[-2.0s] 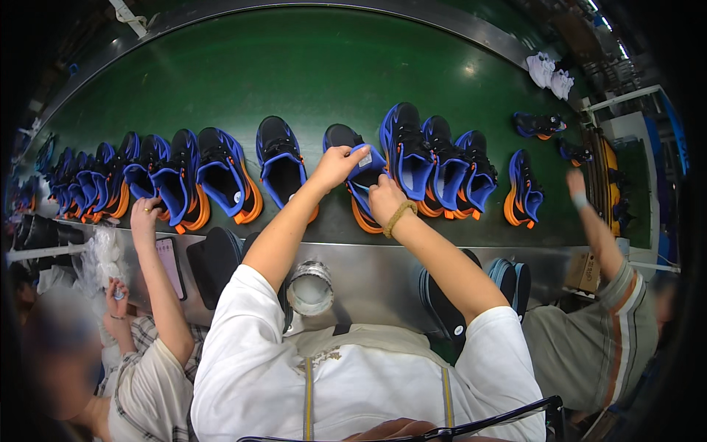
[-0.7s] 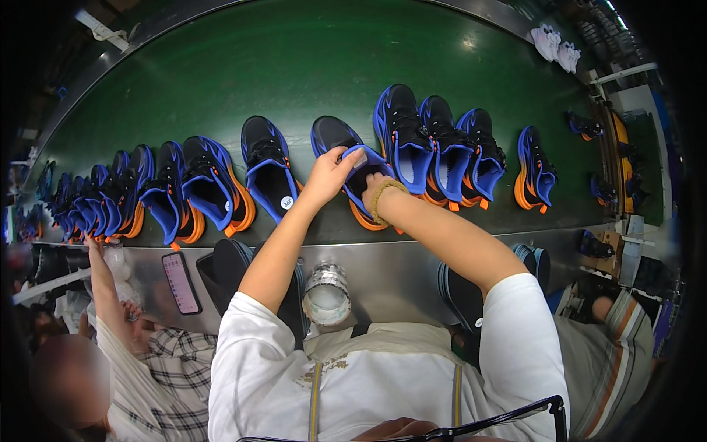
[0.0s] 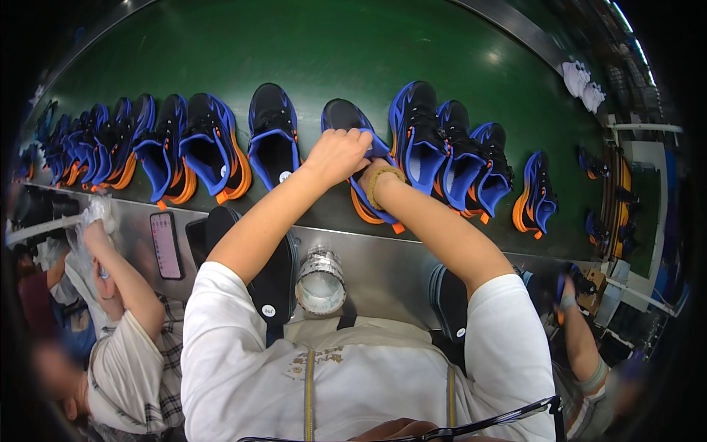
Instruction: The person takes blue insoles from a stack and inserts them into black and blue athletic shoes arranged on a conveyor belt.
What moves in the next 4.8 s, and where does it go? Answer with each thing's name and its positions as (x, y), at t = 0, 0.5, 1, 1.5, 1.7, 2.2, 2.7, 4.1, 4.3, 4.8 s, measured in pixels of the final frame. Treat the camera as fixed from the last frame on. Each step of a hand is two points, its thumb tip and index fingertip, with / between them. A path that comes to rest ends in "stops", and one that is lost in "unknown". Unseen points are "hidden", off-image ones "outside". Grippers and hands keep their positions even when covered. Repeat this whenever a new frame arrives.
black and blue athletic shoe: (418, 138) (418, 138) (418, 138) (430, 149) (456, 162) (455, 163) (448, 160) (447, 171) (447, 171) (440, 171)
black and blue insole: (366, 175) (370, 178) (361, 189) (363, 181) (363, 181) (359, 175) stops
black and blue insole: hidden hidden hidden (464, 298) (464, 298) (459, 293) (526, 247) (460, 193) (459, 191) (445, 183)
left hand: (366, 158)/(360, 142) (359, 154)/(357, 148) (341, 172)/(337, 166) (333, 159)/(325, 171) (351, 150)/(339, 139) (350, 140)/(340, 132) (469, 171)/(464, 145) (463, 154)/(445, 157) (467, 161)/(448, 158) (465, 161)/(451, 158)
right hand: (370, 192)/(366, 183) (366, 211)/(369, 194) (388, 253)/(388, 230) (432, 199)/(441, 192) (469, 221)/(479, 204) (449, 325)/(467, 303) (525, 285)/(538, 264) (461, 219)/(470, 212) (463, 213)/(468, 211) (445, 189)/(443, 184)

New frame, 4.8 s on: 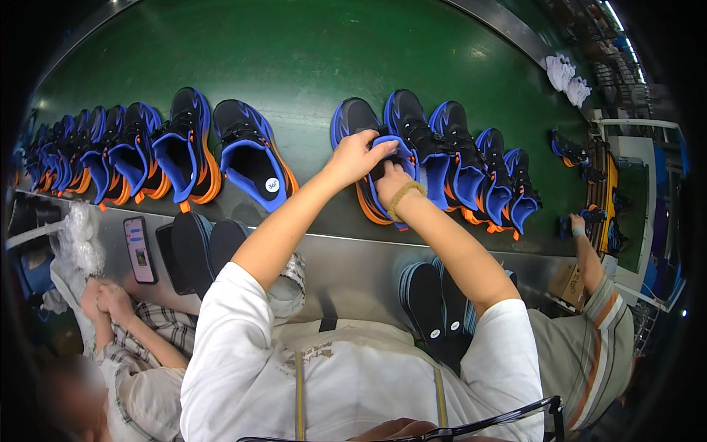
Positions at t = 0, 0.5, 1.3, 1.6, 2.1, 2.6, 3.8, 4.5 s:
black and blue athletic shoe: (369, 160) (369, 160) (368, 161) (371, 157) (359, 163) (326, 139) stops
black and blue athletic shoe: (418, 146) (418, 146) (418, 146) (418, 146) (418, 146) (418, 146) (401, 167) (399, 169)
black and blue insole: (381, 173) (382, 175) (382, 177) (385, 179) (368, 183) (331, 159) stops
black and blue insole: hidden hidden hidden hidden hidden (448, 300) (416, 183) (411, 185)
left hand: (391, 147)/(380, 145) (392, 142)/(379, 139) (378, 143)/(361, 137) (382, 152)/(387, 139) (345, 163)/(343, 157) (314, 152)/(315, 149) (427, 146)/(403, 147) (416, 169)/(416, 153)
right hand: (380, 180)/(381, 175) (381, 189)/(376, 177) (377, 201)/(380, 195) (380, 213)/(386, 199) (365, 240)/(370, 228) (453, 262)/(463, 245) (415, 193)/(415, 190) (411, 190)/(412, 188)

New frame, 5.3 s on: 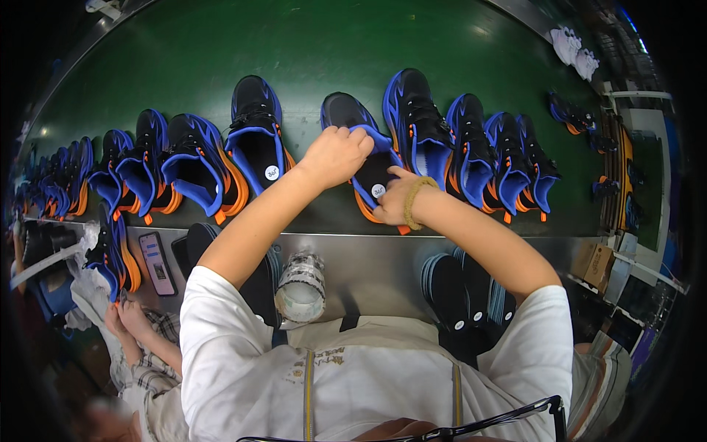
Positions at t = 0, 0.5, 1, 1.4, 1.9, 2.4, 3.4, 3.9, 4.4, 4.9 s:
black and blue athletic shoe: (362, 158) (366, 155) (362, 148) (362, 151) (361, 159) (369, 159) (372, 166) (374, 169) (371, 164) (363, 166)
black and blue insole: (377, 177) (384, 189) (367, 168) (367, 174) (370, 180) (373, 188) (384, 181) (394, 204) stops
left hand: (357, 154)/(359, 147) (365, 202)/(366, 194) (368, 150)/(361, 133) (368, 144)/(349, 130) (229, 129)/(227, 109) (374, 194)/(369, 137) (377, 154)/(360, 144) (380, 190)/(371, 172) (387, 221)/(386, 215) (368, 213)/(365, 212)
right hand: (376, 214)/(389, 209) (390, 241)/(389, 235) (347, 211)/(355, 165) (355, 232)/(362, 182) (337, 202)/(344, 175) (369, 208)/(364, 184) (390, 218)/(388, 213) (407, 255)/(412, 244) (402, 246)/(405, 236) (402, 255)/(405, 246)

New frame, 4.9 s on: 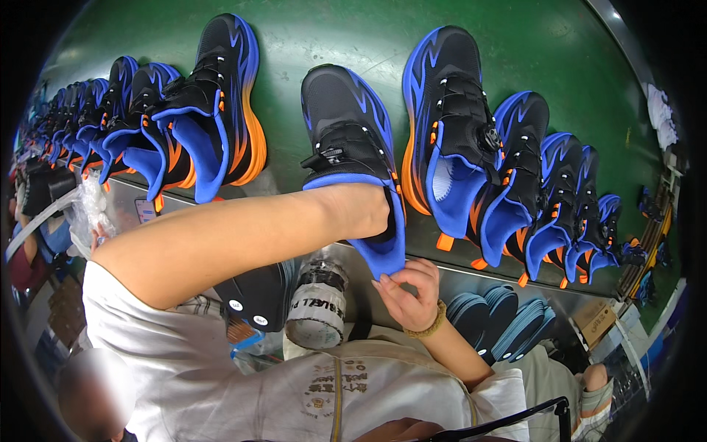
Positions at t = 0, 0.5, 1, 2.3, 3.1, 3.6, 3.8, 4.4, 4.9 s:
black and blue athletic shoe: (447, 127) (447, 127) (491, 157) (491, 176) (487, 176) (491, 183) (488, 180) (488, 185) (482, 184)
black and blue insole: (381, 227) (368, 213) stops
black and blue insole: hidden hidden (474, 339) (558, 303) (505, 210) (516, 237) (515, 229) (505, 211) hidden
left hand: (351, 217)/(349, 213) (388, 279)/(377, 273) (344, 313)/(345, 306) (533, 149)/(508, 134) (517, 142)/(507, 146) (525, 170)/(510, 143) (520, 170)/(505, 145) (517, 178)/(506, 158) (518, 184)/(509, 164)
right hand: (377, 283)/(382, 280) (413, 280)/(423, 265) (481, 221)/(497, 215) (526, 285)/(530, 281) (486, 189)/(485, 185) (490, 248)/(502, 237) (495, 240)/(501, 232) (481, 212)/(480, 203) (475, 211)/(473, 190)

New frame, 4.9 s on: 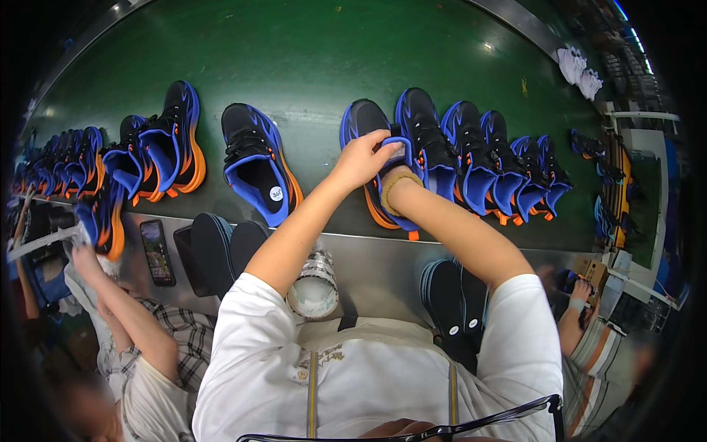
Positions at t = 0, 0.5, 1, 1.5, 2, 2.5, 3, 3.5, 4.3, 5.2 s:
black and blue athletic shoe: (377, 164) (379, 164) (382, 163) (379, 161) (377, 159) (365, 170) (338, 145) stops
black and blue athletic shoe: (426, 146) (426, 146) (426, 146) (426, 146) (426, 146) (426, 146) (426, 146) (415, 165) (405, 168) (402, 165)
black and blue insole: hidden hidden hidden hidden (394, 186) (381, 190) (351, 172) stops
black and blue insole: hidden hidden hidden hidden hidden hidden (488, 283) (489, 282) (414, 179) (403, 179)
left hand: (394, 146)/(387, 136) (403, 159)/(396, 140) (405, 170)/(405, 148) (389, 141)/(381, 123) (392, 160)/(394, 134) (367, 170)/(369, 160) (375, 124)/(381, 104) (427, 132)/(415, 128) (425, 148)/(408, 139) (415, 155)/(405, 145)
right hand: (387, 194)/(384, 179) (367, 177)/(364, 161) (361, 161)/(359, 147) (385, 191)/(379, 179) (379, 218)/(391, 209) (389, 253)/(393, 234) (479, 302)/(490, 287) (484, 307)/(496, 294) (421, 195)/(420, 190) (405, 194)/(409, 187)

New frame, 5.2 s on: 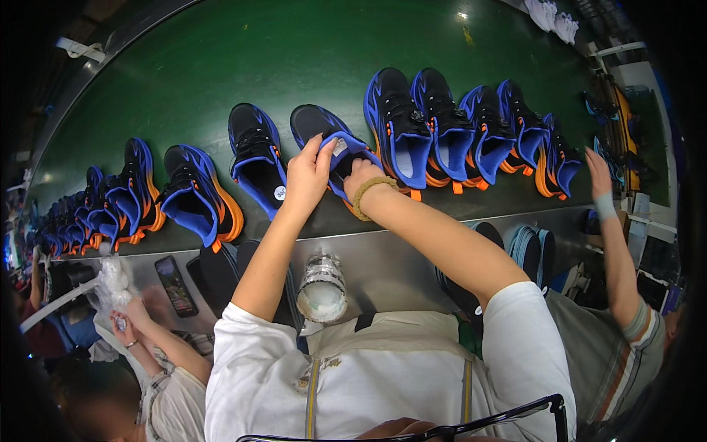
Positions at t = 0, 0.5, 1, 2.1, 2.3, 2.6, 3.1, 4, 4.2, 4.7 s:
black and blue athletic shoe: (337, 157) (341, 160) (337, 163) (330, 173) (329, 170) (330, 170) (329, 163) stops
black and blue athletic shoe: (398, 128) (398, 128) (398, 128) (398, 128) (398, 128) (398, 128) (399, 123) (429, 137) (429, 137) (432, 150)
black and blue athletic shoe: (444, 125) (444, 125) (444, 125) (444, 125) (444, 125) (444, 125) (444, 120) (472, 133) stops
black and blue insole: (348, 170) (353, 171) (359, 187) (359, 197) (360, 198) (361, 199) (344, 182) stops
black and blue insole: hidden hidden hidden hidden hidden hidden (488, 267) (498, 267) (568, 232) (472, 174)
left hand: (333, 144)/(324, 137) (333, 139)/(325, 122) (347, 167)/(334, 153) (339, 214)/(337, 212) (341, 210)/(338, 208) (339, 210)/(334, 210) (415, 194)/(407, 180) (453, 140)/(441, 108) (450, 144)/(439, 105) (434, 115)/(422, 131)
right hand: (351, 185)/(357, 177) (362, 205)/(364, 193) (385, 238)/(383, 228) (379, 245)/(381, 242) (381, 245)/(382, 241) (382, 245)/(380, 238) (440, 181)/(444, 166) (491, 295)/(507, 279) (539, 256)/(555, 239) (460, 189)/(460, 186)

